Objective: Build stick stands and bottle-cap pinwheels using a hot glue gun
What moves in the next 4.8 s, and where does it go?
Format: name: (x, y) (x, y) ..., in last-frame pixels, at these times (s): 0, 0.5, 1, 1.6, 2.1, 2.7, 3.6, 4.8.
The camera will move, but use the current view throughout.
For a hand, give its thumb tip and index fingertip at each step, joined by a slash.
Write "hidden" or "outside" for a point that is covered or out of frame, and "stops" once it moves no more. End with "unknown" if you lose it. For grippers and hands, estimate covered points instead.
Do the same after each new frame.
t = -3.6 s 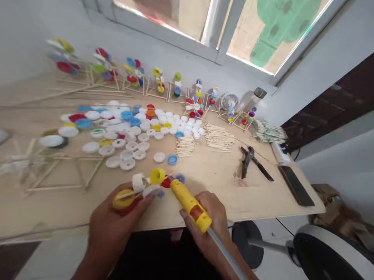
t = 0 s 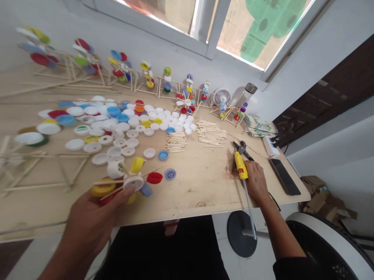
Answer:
bottle-cap pinwheel with yellow, red, blue and white caps: (130, 182) (130, 184) (127, 188) (128, 189) (130, 191) (131, 191) (130, 187) (140, 186)
lavender-blue bottle cap: (170, 174) (170, 174) (171, 172) (155, 176) (154, 178) (156, 180) (151, 175) (158, 172)
left hand: (139, 184)/(129, 184) (137, 187)/(130, 180) (131, 194)/(123, 185) unknown
right hand: (244, 173)/(240, 166) (215, 186)/(211, 175) (170, 177)/(170, 169) (157, 184)/(150, 172) (152, 186)/(145, 175) (152, 188)/(147, 181) (170, 175)/(167, 164) (163, 182)/(172, 166)

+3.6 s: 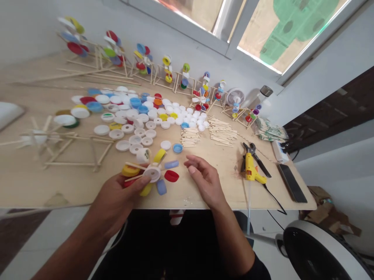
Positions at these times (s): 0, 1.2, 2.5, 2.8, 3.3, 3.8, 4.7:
bottle-cap pinwheel with yellow, red, blue and white caps: (152, 173) (162, 174) (162, 175) (162, 180) (166, 183) (163, 189) (156, 179)
lavender-blue bottle cap: (171, 165) (179, 163) (178, 164) (177, 167) (182, 173) (178, 175) (172, 167)
left hand: (155, 175)/(151, 168) (153, 177)/(161, 175) (150, 187)/(157, 177) (154, 192)/(160, 180) (161, 196)/(164, 181) (163, 194)/(159, 182) (154, 183)/(150, 173)
right hand: (188, 167)/(185, 157) (183, 173)/(189, 159) (180, 173)/(186, 160) (180, 178)/(185, 164) (181, 183)/(186, 168) (180, 187)/(184, 168) (224, 149)/(221, 145)

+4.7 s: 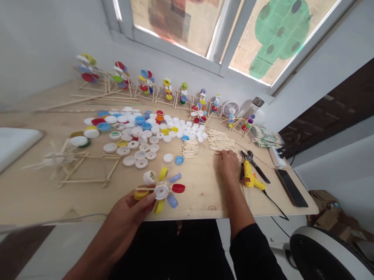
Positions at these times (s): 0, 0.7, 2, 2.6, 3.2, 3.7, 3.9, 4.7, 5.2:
bottle-cap pinwheel with yellow, red, blue and white caps: (161, 191) (159, 189) (163, 181) (159, 180) (166, 189) (179, 189) (180, 189) (184, 189) (209, 184)
lavender-blue bottle cap: (175, 178) (173, 175) (176, 169) (171, 166) (176, 169) (184, 171) (185, 171) (188, 171) (214, 166)
wooden axle stick: (219, 153) (217, 154) (175, 189) (171, 190) (160, 182) (172, 181) (172, 181) (176, 181) (203, 175)
wooden stick stand: (92, 169) (92, 169) (92, 169) (92, 169) (92, 169) (92, 169) (89, 169) (93, 172) (160, 188)
left hand: (160, 195)/(155, 186) (157, 192)/(154, 185) (166, 188)/(156, 183) (161, 186)/(152, 181) (167, 207)/(156, 189) (59, 184)/(39, 180) (63, 181)/(50, 180) (58, 187)/(54, 187) (136, 193)/(134, 195)
right hand: (223, 157)/(220, 154) (220, 156)/(218, 158) (171, 187)/(166, 190) (175, 195)/(171, 194) (170, 192)/(166, 196) (182, 193)/(180, 202) (183, 193)/(181, 202) (186, 192)/(184, 199) (213, 187)/(210, 191)

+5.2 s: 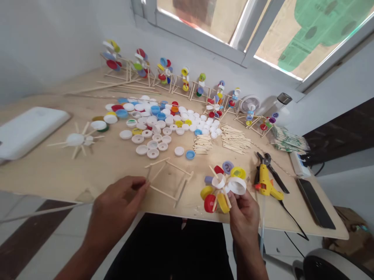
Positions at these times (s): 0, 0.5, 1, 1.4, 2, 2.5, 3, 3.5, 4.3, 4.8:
bottle-cap pinwheel with yellow, red, blue and white caps: (221, 186) (221, 177) (205, 175) (199, 174) (186, 180) stops
lavender-blue bottle cap: (228, 167) (229, 156) (214, 155) (209, 152) (192, 158) stops
wooden axle stick: (216, 175) (212, 165) (196, 164) (192, 164) (183, 173) (183, 176) (195, 180) stops
wooden stick stand: (169, 181) (183, 187) (182, 185) (183, 186) (181, 190) (181, 190) (184, 190) stops
left hand: (145, 184)/(143, 185) (165, 187)/(163, 187) (167, 180)/(167, 171) (170, 177)/(170, 172) (170, 175)/(171, 171) (170, 175)/(170, 168) (172, 176)/(170, 167) (172, 176)/(170, 167) (170, 181)/(168, 171) (167, 187)/(168, 182)
right hand: (225, 190)/(221, 194) (226, 181)/(220, 185) (212, 179)/(207, 181) (208, 177)/(203, 178) (199, 181)/(192, 185) (198, 181)/(192, 184) (206, 188)/(203, 183) (208, 186)/(202, 182) (209, 194)/(207, 182) (204, 198)/(208, 181)

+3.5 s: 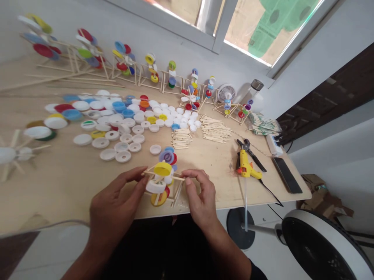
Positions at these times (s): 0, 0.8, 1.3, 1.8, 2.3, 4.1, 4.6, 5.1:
bottle-cap pinwheel with yellow, red, blue and white caps: (161, 177) (164, 177) (164, 177) (164, 176) (165, 175) hidden hidden (162, 86)
wooden stick stand: (165, 188) (165, 188) (165, 188) (166, 187) (168, 185) hidden hidden (161, 95)
left hand: (146, 177)/(144, 168) (145, 183)/(143, 172) (143, 189)/(145, 184) (144, 187)/(147, 189) (146, 184)/(149, 188) unknown
right hand: (187, 180)/(181, 177) (191, 188)/(187, 176) (188, 192)/(190, 175) (182, 195)/(186, 177) (186, 190)/(189, 173) (177, 152)/(179, 140) stops

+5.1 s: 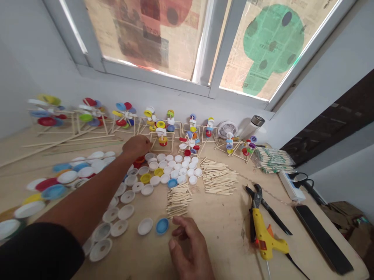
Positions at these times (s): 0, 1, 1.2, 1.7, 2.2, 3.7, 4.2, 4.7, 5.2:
bottle-cap pinwheel with red, white and blue caps: (189, 144) (189, 144) (189, 144) (187, 143) (187, 143) (193, 141) (197, 142) (195, 144) (193, 143)
left hand: (155, 141)/(151, 137) (176, 147)/(179, 143) (177, 145)/(179, 141) (177, 145)/(178, 139) (174, 146)/(176, 139) (188, 142)/(184, 138) (194, 148)/(194, 142) (186, 146)/(184, 140) (178, 144)/(179, 142)
right hand: (173, 243)/(173, 221) (209, 167)/(206, 161) (205, 151)/(202, 148) (194, 142)/(194, 143) (196, 140)/(195, 143) (200, 145)/(198, 146) stops

